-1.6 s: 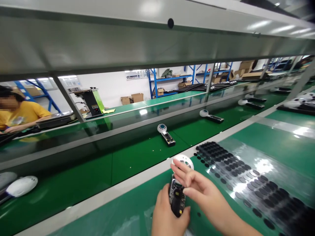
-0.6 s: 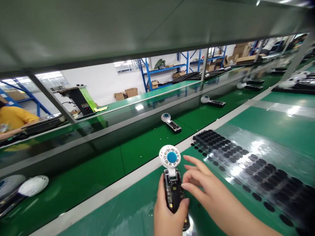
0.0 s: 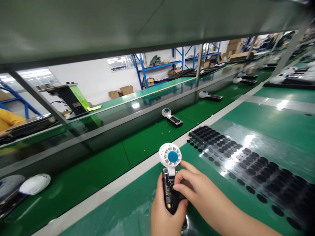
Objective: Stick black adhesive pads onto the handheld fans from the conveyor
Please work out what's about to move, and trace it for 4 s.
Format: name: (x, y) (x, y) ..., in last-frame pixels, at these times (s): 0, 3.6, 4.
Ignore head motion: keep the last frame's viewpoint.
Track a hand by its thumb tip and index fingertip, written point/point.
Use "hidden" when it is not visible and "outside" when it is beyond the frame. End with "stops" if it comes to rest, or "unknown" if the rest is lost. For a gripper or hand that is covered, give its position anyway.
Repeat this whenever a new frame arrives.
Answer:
white and black handheld fan: (171, 180) (178, 110) (178, 110)
white and black handheld fan: (25, 191) (140, 198) (140, 190)
left hand: (179, 200)/(164, 173) (143, 180)/(143, 173) (144, 181)/(142, 169)

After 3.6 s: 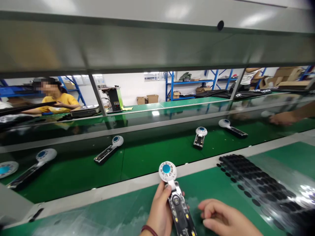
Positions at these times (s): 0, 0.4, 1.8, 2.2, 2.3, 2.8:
white and black handheld fan: (175, 197) (176, 189) (179, 183) (181, 145) (182, 141) (179, 141)
white and black handheld fan: (109, 149) (109, 149) (109, 149) (139, 140) (141, 140) (182, 193)
left hand: (170, 184)/(169, 178) (173, 184)/(167, 174) (165, 170)/(160, 162) (138, 145)/(136, 145) (140, 146)/(139, 148) (182, 189)/(180, 193)

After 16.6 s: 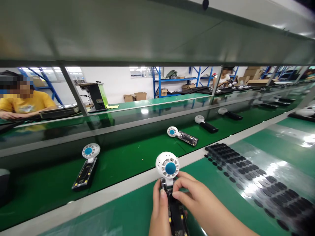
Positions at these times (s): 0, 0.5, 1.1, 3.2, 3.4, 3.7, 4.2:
white and black handheld fan: (172, 191) (173, 191) (174, 191) (167, 130) stops
white and black handheld fan: (87, 167) (87, 167) (87, 167) (168, 177) (173, 192) stops
left hand: (162, 184)/(161, 180) (163, 188)/(162, 180) (164, 189)/(163, 181) (166, 168)/(169, 175) (163, 181)/(172, 190) (163, 181)/(169, 186) (164, 183)/(168, 183)

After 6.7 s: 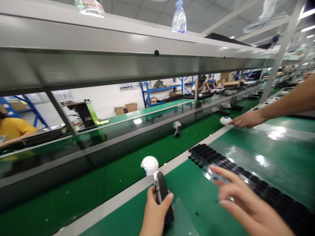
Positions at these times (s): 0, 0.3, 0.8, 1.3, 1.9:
white and black handheld fan: (158, 186) (165, 190) (164, 191) (167, 192) (164, 190)
left hand: (169, 191)/(161, 187) (174, 200)/(165, 185) (171, 198)/(161, 185) (174, 203)/(159, 185) (174, 200)/(159, 185)
right hand: (207, 195)/(209, 204) (164, 180)/(167, 187) (168, 187)/(168, 192) (171, 194)/(171, 200) (168, 191)/(169, 200)

